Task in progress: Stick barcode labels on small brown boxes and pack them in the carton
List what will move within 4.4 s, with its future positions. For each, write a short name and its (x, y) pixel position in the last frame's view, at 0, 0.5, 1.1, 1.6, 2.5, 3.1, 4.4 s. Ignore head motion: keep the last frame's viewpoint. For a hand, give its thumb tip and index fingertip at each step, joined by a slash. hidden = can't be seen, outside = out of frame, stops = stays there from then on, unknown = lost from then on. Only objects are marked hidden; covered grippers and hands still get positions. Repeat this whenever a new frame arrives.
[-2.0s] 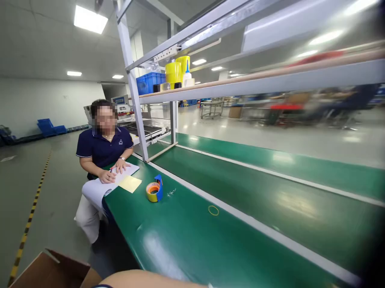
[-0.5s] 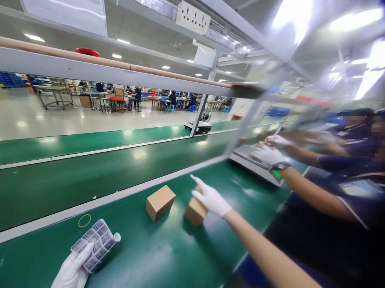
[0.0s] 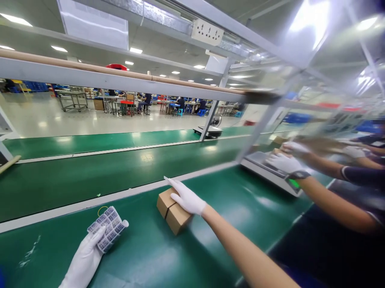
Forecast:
barcode label sheet: (108, 229) (100, 224) (101, 227) (101, 228) (100, 226) (109, 238) (107, 252)
small brown box: (168, 202) (136, 262) (134, 253) stops
small brown box: (179, 218) outside (144, 274) stops
left hand: (105, 223)/(109, 214) (94, 222)/(101, 211) (99, 220)/(105, 210) (100, 220)/(106, 212) (94, 223)/(101, 213) (101, 238)/(108, 227) (100, 234)/(111, 237)
right hand: (175, 196)/(167, 178) (146, 253)/(133, 225) (150, 238)/(151, 245) (152, 240)/(152, 247) (138, 280)/(130, 247) (117, 228)/(113, 216) (116, 229)/(101, 217)

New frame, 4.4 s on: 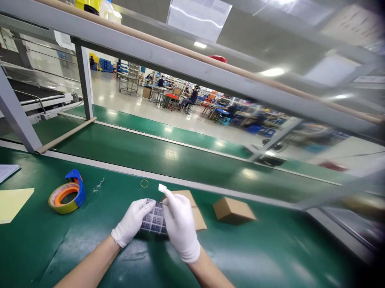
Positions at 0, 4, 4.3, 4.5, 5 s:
barcode label sheet: (154, 218) (143, 198) stops
small brown box: hidden hidden hidden (251, 234) (242, 233)

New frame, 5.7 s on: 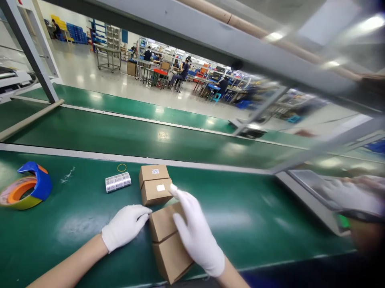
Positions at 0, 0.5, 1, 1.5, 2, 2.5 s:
right hand: (180, 212)/(175, 189) (177, 207)/(170, 192) (180, 209)/(167, 191) (183, 209)/(180, 191) (190, 243)/(189, 252) (189, 244)/(189, 252)

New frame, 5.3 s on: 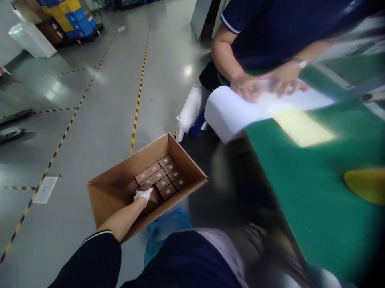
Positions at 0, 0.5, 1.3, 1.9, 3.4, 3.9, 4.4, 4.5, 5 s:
small brown box: (151, 202) (146, 209) hidden hidden hidden hidden hidden hidden hidden
left hand: (149, 192)/(143, 192) (154, 184)/(152, 181) unknown

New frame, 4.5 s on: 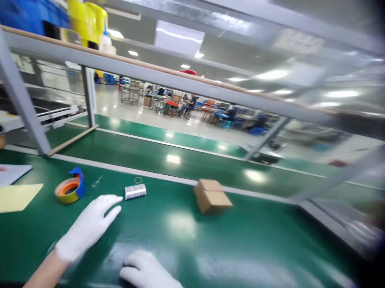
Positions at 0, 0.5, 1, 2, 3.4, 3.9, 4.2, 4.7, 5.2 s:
barcode label sheet: (135, 191) (140, 198) (146, 196) (142, 194) (140, 189) (140, 191) (142, 192) (143, 193) (144, 196)
small brown box: (208, 188) (205, 190) (172, 203) (177, 200) stops
small brown box: (215, 202) (211, 204) (176, 221) (179, 230) stops
left hand: (116, 209)/(120, 201) (140, 196)/(142, 189) (144, 194)/(145, 186) (139, 184)/(140, 176) (137, 179)/(138, 182) (136, 177)/(140, 180) (139, 181)/(143, 182) (140, 182)/(146, 182) (145, 188)/(150, 182)
right hand: (129, 282)/(122, 273) (210, 181)/(208, 181) (177, 197)/(179, 190) (146, 183)/(144, 181) (149, 178)/(147, 175) (149, 175)/(145, 176) (148, 178)/(142, 169) (147, 179)/(141, 167) (146, 180)/(139, 170)

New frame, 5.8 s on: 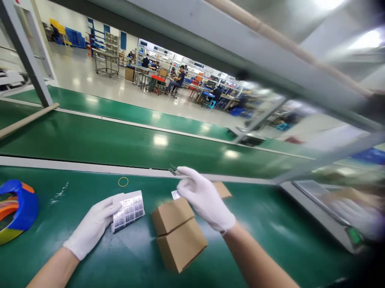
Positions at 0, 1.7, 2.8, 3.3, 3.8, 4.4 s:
small brown box: (220, 190) (220, 190) (209, 194) outside (195, 287) (195, 287)
right hand: (180, 187)/(176, 170) (200, 228)/(190, 212) (216, 188)/(216, 173) (229, 273)/(226, 242) (215, 267)/(217, 283) (210, 273)/outside

